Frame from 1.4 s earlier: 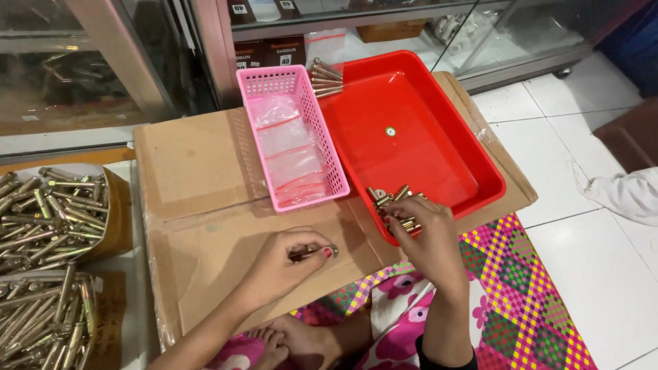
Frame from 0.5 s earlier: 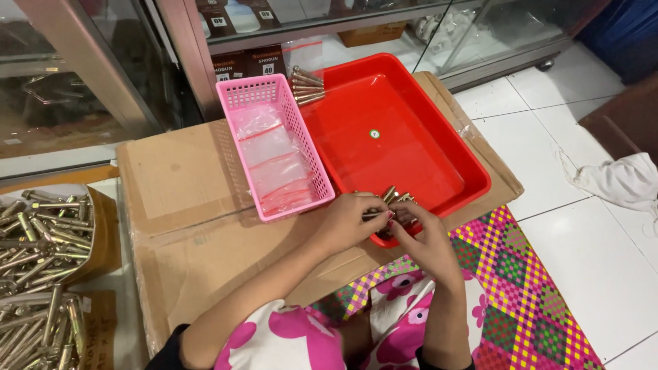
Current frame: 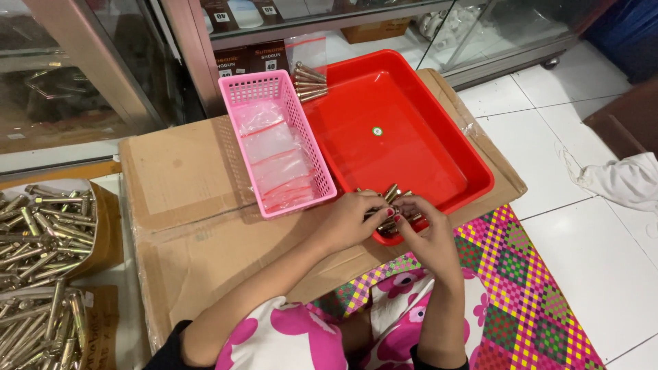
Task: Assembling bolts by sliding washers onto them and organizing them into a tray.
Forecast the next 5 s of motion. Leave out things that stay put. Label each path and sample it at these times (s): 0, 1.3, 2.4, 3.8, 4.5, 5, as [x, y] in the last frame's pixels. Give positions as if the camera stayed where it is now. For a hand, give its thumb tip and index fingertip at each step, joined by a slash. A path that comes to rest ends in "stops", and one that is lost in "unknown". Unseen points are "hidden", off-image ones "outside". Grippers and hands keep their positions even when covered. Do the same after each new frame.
brass-colored anchor bolt: [382, 212] [383, 208] [396, 198] [381, 194] [380, 200] [393, 207]
left hand: [385, 212]/[387, 216] [376, 213]/[386, 204] [382, 203]/[387, 191] [375, 194]/[377, 188] [383, 204]/[387, 195] [380, 213]/[384, 206]
right hand: [395, 220]/[392, 205] [402, 211]/[396, 202] [413, 200]/[411, 191] [397, 201]/[395, 194] [413, 200]/[409, 188] [403, 215]/[396, 203]

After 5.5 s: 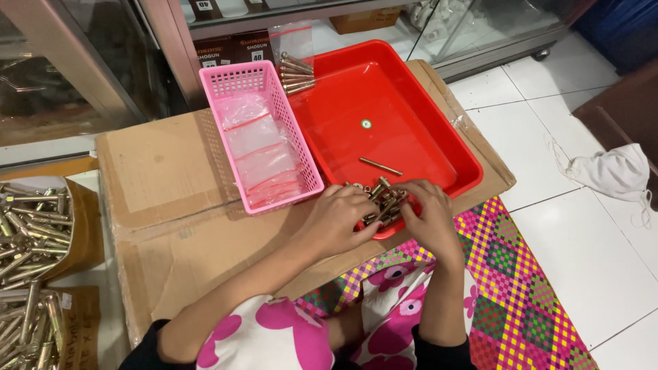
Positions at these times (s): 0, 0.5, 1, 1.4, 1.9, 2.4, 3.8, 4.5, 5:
brass-colored anchor bolt: hidden hidden hidden hidden hidden hidden outside [255, 237] [264, 242]
left hand: [377, 226]/[375, 215] [373, 210]/[374, 207] [369, 221]/[374, 193] [360, 217]/[371, 192] [314, 208]/[322, 198] [110, 256]/[137, 243] outside [264, 245]/[270, 233] [265, 248]/[270, 242]
right hand: [404, 206]/[393, 189] [387, 174]/[381, 159] [386, 203]/[379, 193] [378, 186]/[366, 173] [327, 188]/[309, 169] [132, 240]/[87, 242] outside [283, 228]/[283, 219] [292, 219]/[290, 236]

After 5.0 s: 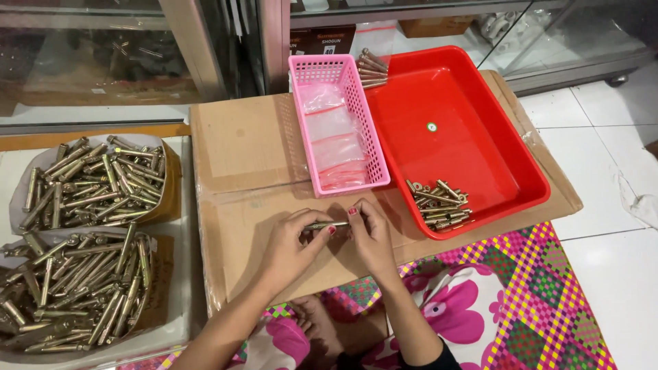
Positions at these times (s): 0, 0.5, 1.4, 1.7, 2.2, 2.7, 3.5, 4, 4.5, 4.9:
right hand: [354, 207]/[349, 223] [352, 210]/[345, 228] [347, 218]/[340, 215] [350, 217]/[345, 214] [343, 218]/[341, 214] [345, 219]/[342, 216] [344, 225]/[346, 221] [342, 226]/[347, 224] [364, 219]/[369, 219] [369, 230]/[360, 219]

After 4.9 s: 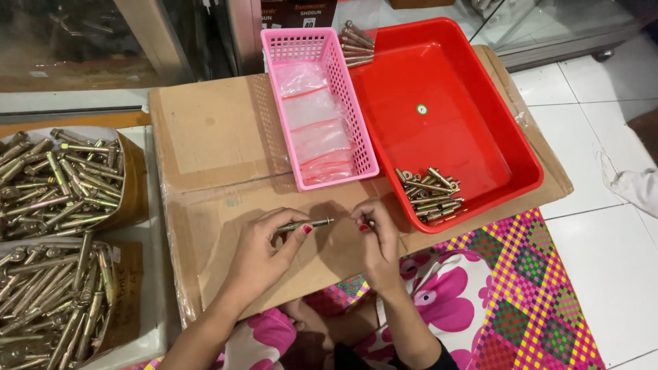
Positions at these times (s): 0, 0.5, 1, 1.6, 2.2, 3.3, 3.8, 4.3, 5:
brass-colored anchor bolt: [305, 224] [367, 230] [433, 187] [426, 198] [427, 197] [431, 198] [428, 196] [423, 198] [426, 202]
left hand: [304, 228]/[314, 225] [363, 236]/[371, 233] [429, 192]/[433, 188] [425, 206]/[430, 201] [423, 204]/[426, 200] [424, 205]/[428, 199] [422, 203]/[431, 196] [419, 206]/[423, 195] [435, 198]/[447, 193]
right hand: [358, 229]/[349, 218] [405, 196]/[419, 177] [416, 211]/[430, 189] [442, 211]/[440, 192] [441, 214]/[441, 191] [455, 206]/[452, 197] [451, 208]/[446, 196] [447, 207]/[443, 201] [436, 209]/[435, 202]

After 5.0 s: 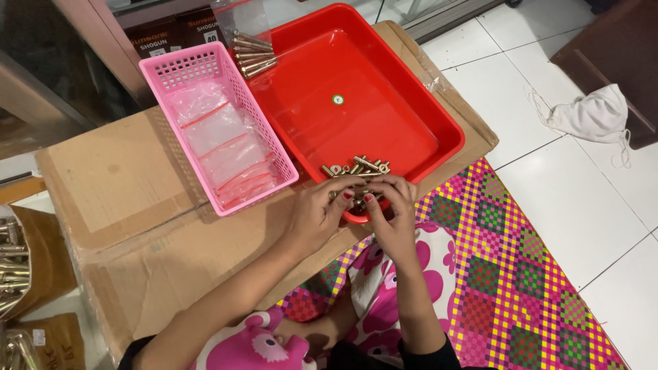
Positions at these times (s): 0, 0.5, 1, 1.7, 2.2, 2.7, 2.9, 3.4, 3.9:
left hand: [348, 189]/[363, 181] [343, 187]/[359, 174] [350, 196]/[363, 191] [345, 194]/[352, 201] [355, 206]/[366, 194] [342, 211]/[360, 179] [343, 208]/[359, 190] [327, 219]/[343, 202] [94, 278]/[112, 259]
right hand: [366, 196]/[364, 189] [367, 197]/[364, 186] [374, 195]/[379, 177] [378, 200]/[363, 178] [373, 199]/[359, 184] [377, 200]/[363, 184] [377, 200]/[359, 184] [363, 196]/[354, 178] [119, 268]/[83, 262]

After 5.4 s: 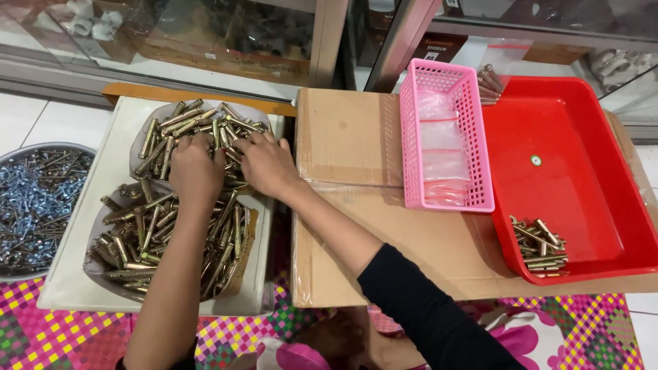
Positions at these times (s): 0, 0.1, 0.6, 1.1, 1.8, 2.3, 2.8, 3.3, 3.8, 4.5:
brass-colored anchor bolt: hidden hidden hidden [245, 134] [430, 231] [426, 241] [427, 246] [422, 250] [421, 252] [425, 258]
left hand: [217, 154]/[209, 144] [221, 153]/[211, 143] [218, 148]/[213, 138] [248, 141]/[251, 127] [410, 226]/[406, 216] [400, 235]/[399, 225] [401, 241]/[403, 234] [399, 241]/[399, 242] [406, 246]/[409, 242] [423, 256]/[420, 254]
right hand: [247, 158]/[237, 145] [248, 157]/[241, 145] [244, 142]/[236, 117] [262, 121]/[253, 118] [439, 235]/[436, 226] [438, 242]/[429, 239] [424, 254]/[428, 232] [424, 258]/[425, 243] [424, 262]/[426, 246] [434, 258]/[420, 276]

